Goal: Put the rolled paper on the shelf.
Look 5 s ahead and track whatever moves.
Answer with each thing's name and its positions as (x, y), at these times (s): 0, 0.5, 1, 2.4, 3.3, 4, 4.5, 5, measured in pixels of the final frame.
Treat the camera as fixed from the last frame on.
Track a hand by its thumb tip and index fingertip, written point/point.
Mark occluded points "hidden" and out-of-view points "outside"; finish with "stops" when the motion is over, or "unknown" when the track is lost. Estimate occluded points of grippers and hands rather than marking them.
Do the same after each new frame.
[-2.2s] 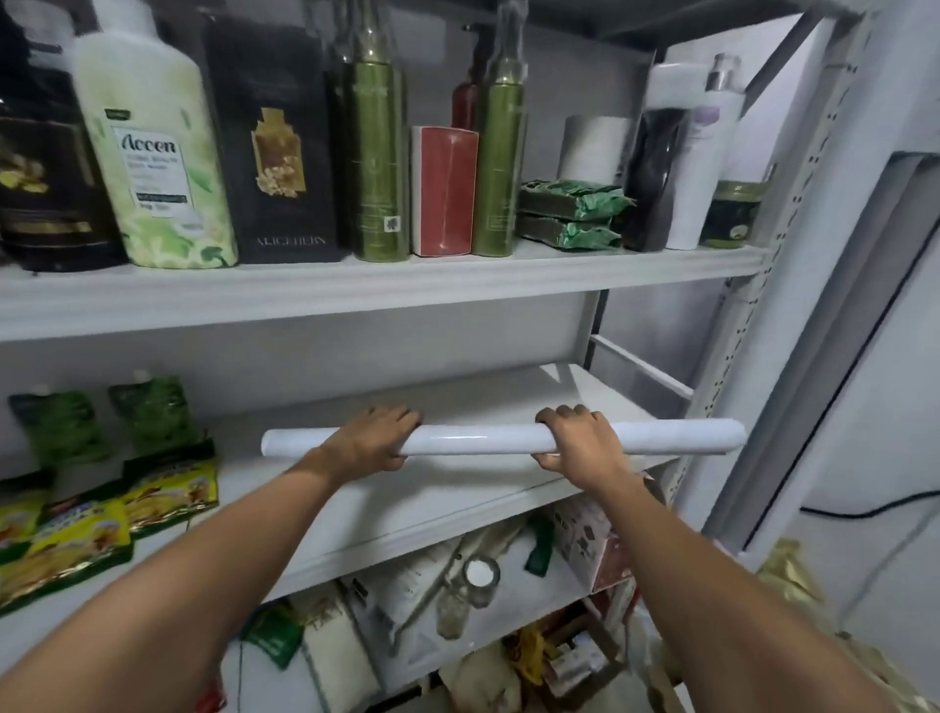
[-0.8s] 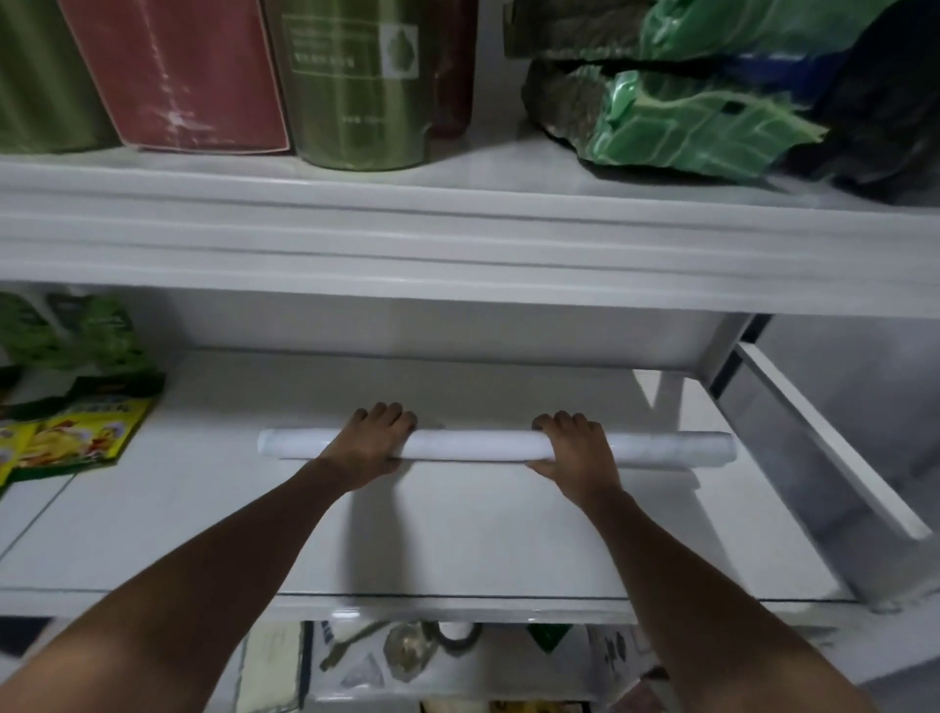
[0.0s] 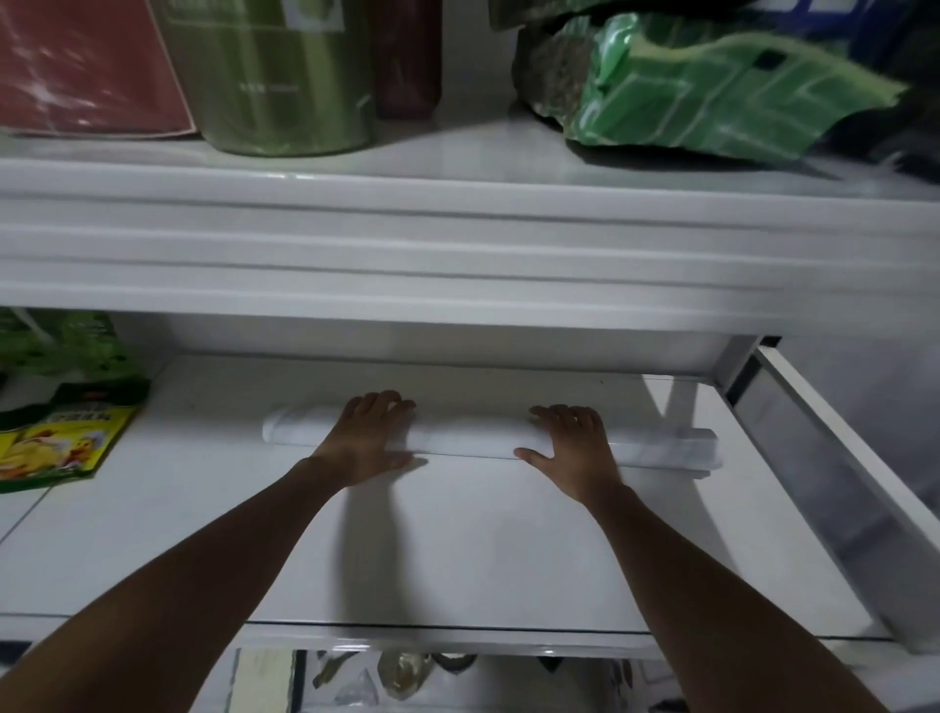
white marbled paper roll: (491, 437) (483, 473) (479, 450) hidden hidden hidden hidden hidden
left hand: (419, 460)/(409, 410) (392, 486)/(414, 429) (384, 504)/(412, 416) (242, 568)/(306, 371) unknown
right hand: (518, 450)/(537, 424) (512, 476)/(519, 431) (508, 480)/(523, 418) (319, 601)/(421, 388) unknown

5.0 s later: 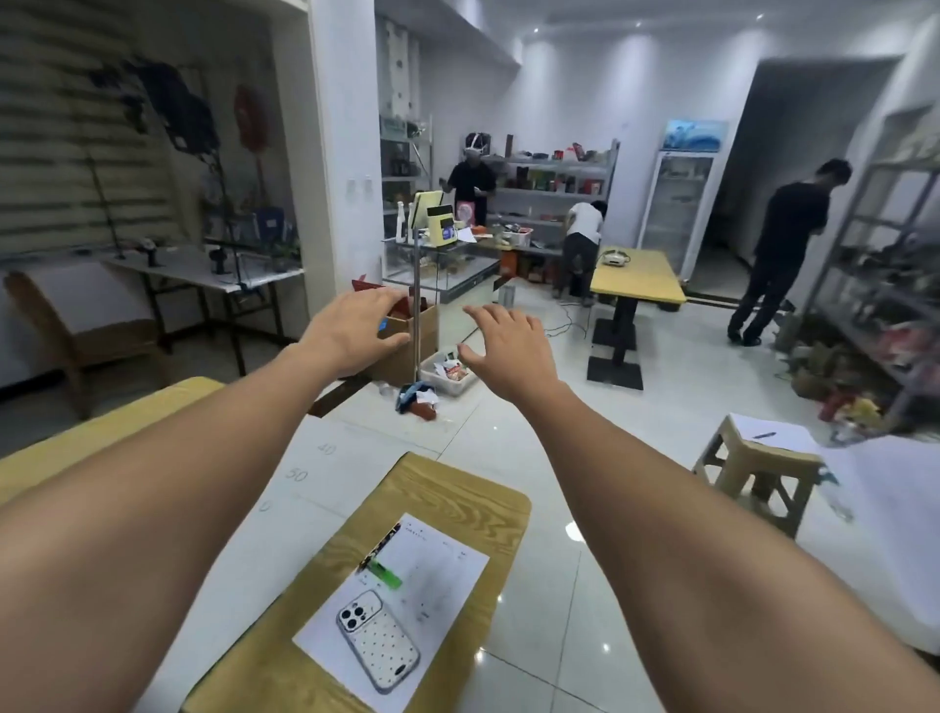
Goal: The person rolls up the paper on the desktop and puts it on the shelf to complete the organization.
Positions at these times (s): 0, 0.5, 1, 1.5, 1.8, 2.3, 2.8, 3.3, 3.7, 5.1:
left hand: (413, 333)/(407, 286) (471, 293)/(463, 259) (502, 287)/(494, 259) (494, 242)/(482, 219) (470, 226)/(456, 204) (416, 230)/(401, 211) (367, 239)/(348, 222) (339, 256)/(318, 242) (333, 269)/(313, 257) (283, 313)/(265, 305)
right hand: (463, 338)/(468, 301) (506, 294)/(510, 265) (521, 278)/(522, 257) (517, 237)/(512, 220) (492, 218)/(483, 201) (435, 223)/(425, 208) (381, 229)/(366, 216) (353, 233)/(335, 224) (340, 252)/(322, 244) (272, 290)/(252, 286)

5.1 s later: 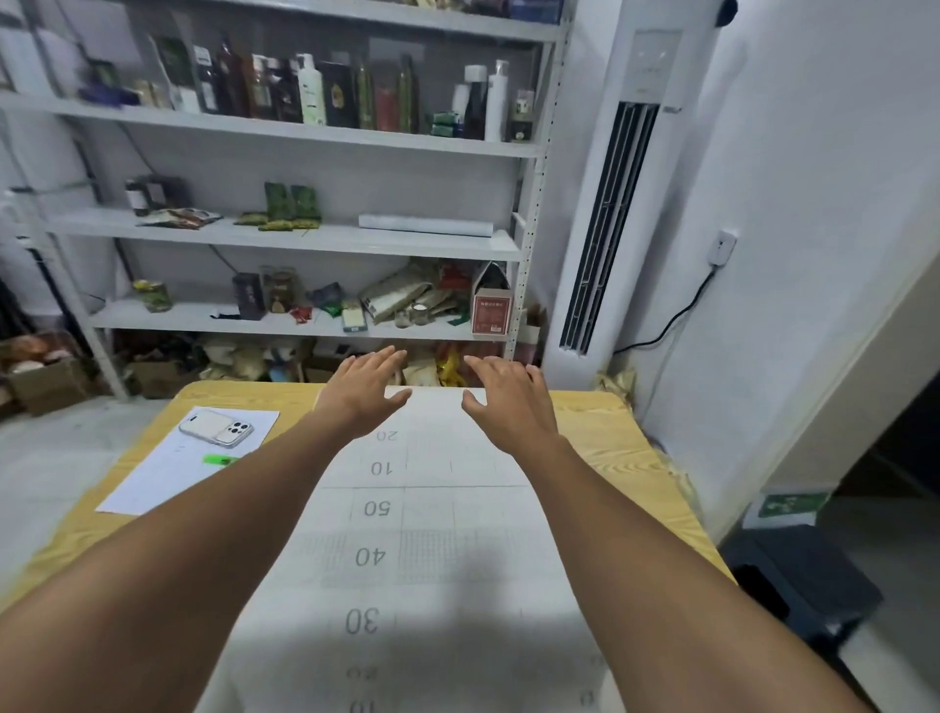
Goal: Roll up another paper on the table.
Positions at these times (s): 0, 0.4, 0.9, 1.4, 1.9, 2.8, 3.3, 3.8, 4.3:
paper sheet with printed grid and numbers: (433, 537) (433, 537) (433, 537) (433, 537) (427, 518) (438, 511) (446, 493) stops
left hand: (409, 386)/(404, 342) (427, 400)/(418, 360) (399, 453)/(395, 415) (400, 559)/(391, 522) (399, 534)/(392, 493) (404, 579)/(408, 536) (405, 548)/(417, 517) (399, 552)/(408, 535) (407, 555)/(409, 548)
right hand: (467, 386)/(470, 351) (488, 390)/(491, 359) (461, 422)/(466, 393) (444, 459)/(450, 433) (439, 485)/(445, 471) (440, 535)/(447, 498) (442, 557)/(449, 526) (437, 613)/(439, 552) (450, 594)/(456, 601)

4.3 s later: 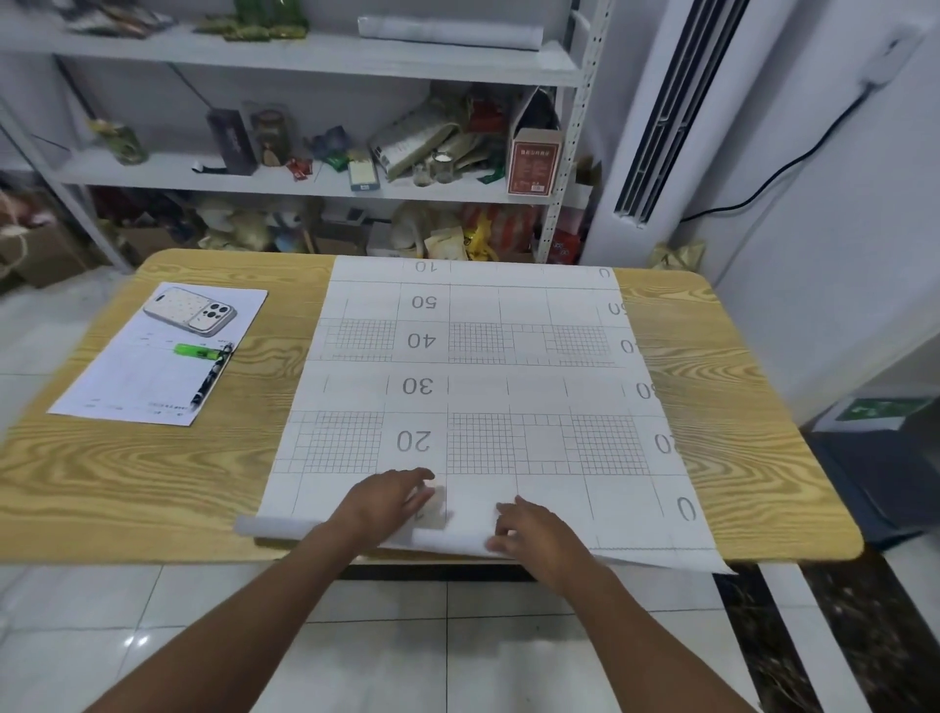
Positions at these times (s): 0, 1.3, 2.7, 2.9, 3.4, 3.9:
left hand: (430, 487)/(432, 474) (403, 551)/(433, 524) (416, 509)/(434, 498) (416, 510)/(432, 499) (399, 537)/(425, 491) (397, 538)/(418, 503)
right hand: (486, 540)/(495, 548) (521, 529)/(515, 504) (519, 518)/(522, 502) (519, 528)/(520, 494) (523, 509)/(527, 503) (525, 506)/(528, 503)

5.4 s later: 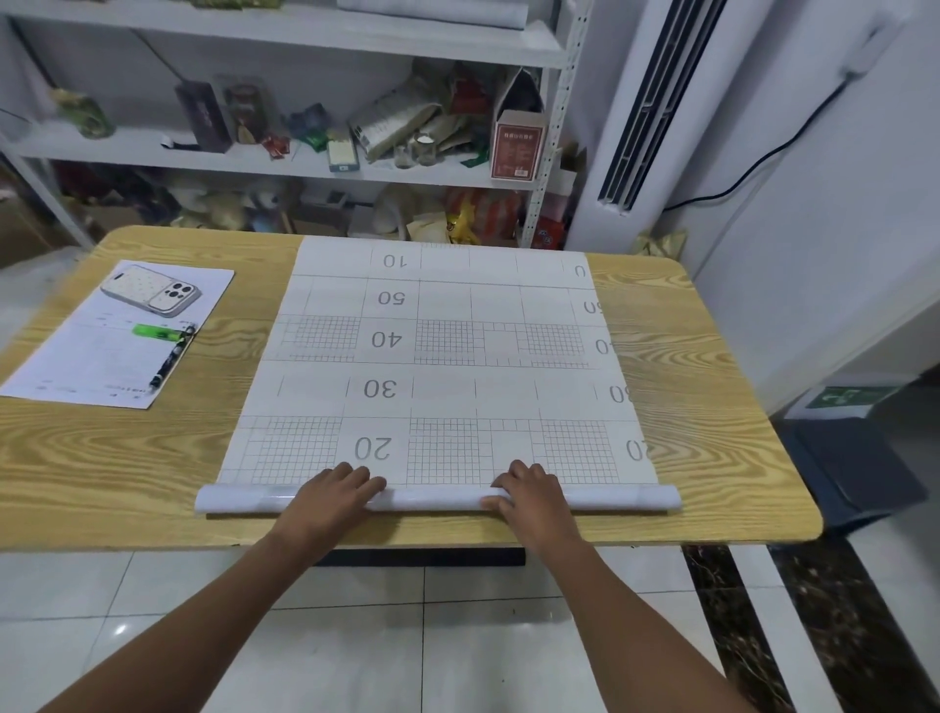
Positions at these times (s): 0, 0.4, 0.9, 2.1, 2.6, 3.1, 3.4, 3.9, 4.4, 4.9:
left hand: (335, 550)/(369, 503) (341, 540)/(367, 503) (333, 530)/(363, 492) (348, 497)/(361, 477) (352, 498)/(368, 469) (343, 512)/(362, 474) (327, 538)/(351, 495) (347, 485)/(362, 478) (342, 518)/(362, 459) (335, 517)/(358, 473)
right hand: (483, 491)/(493, 480) (479, 494)/(495, 478) (479, 499)/(488, 471) (483, 494)/(494, 479) (494, 509)/(502, 480) (493, 493)/(496, 479) (488, 491)/(495, 472) (487, 493)/(499, 468) (490, 468)/(496, 456) (491, 467)/(497, 456)

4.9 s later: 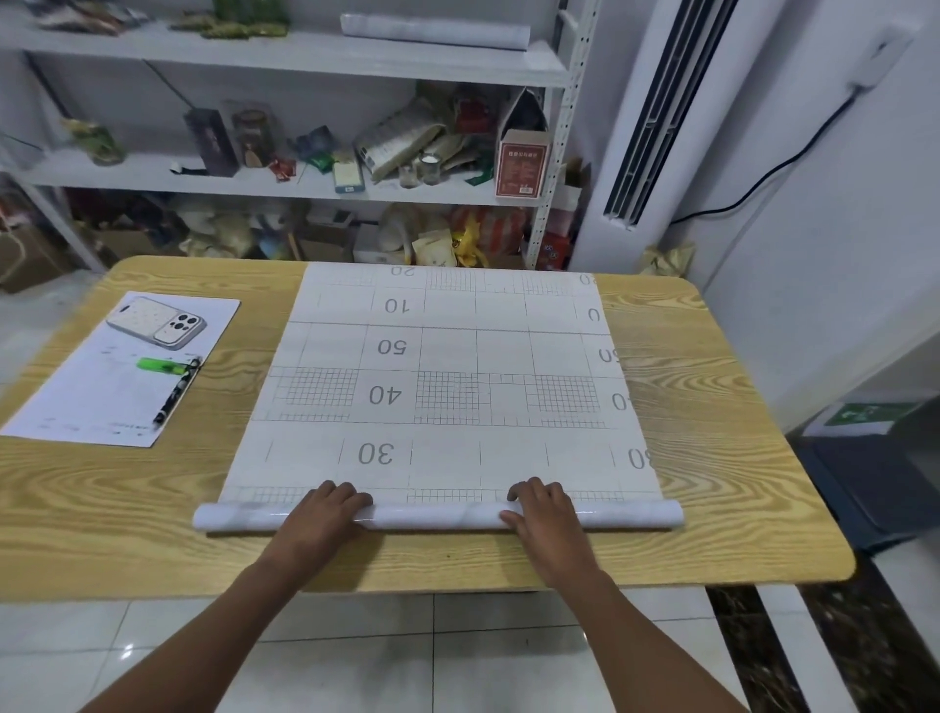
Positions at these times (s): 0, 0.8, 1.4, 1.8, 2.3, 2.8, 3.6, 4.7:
left hand: (342, 560)/(365, 514) (339, 543)/(365, 498) (343, 561)/(356, 515) (348, 502)/(366, 488) (341, 495)/(363, 479) (345, 530)/(358, 479) (346, 515)/(359, 490) (324, 550)/(354, 509)
right hand: (503, 506)/(509, 493) (496, 523)/(507, 484) (501, 513)/(510, 497) (502, 506)/(507, 489) (485, 524)/(499, 488) (487, 511)/(498, 491) (482, 525)/(502, 496) (496, 508)/(501, 494)

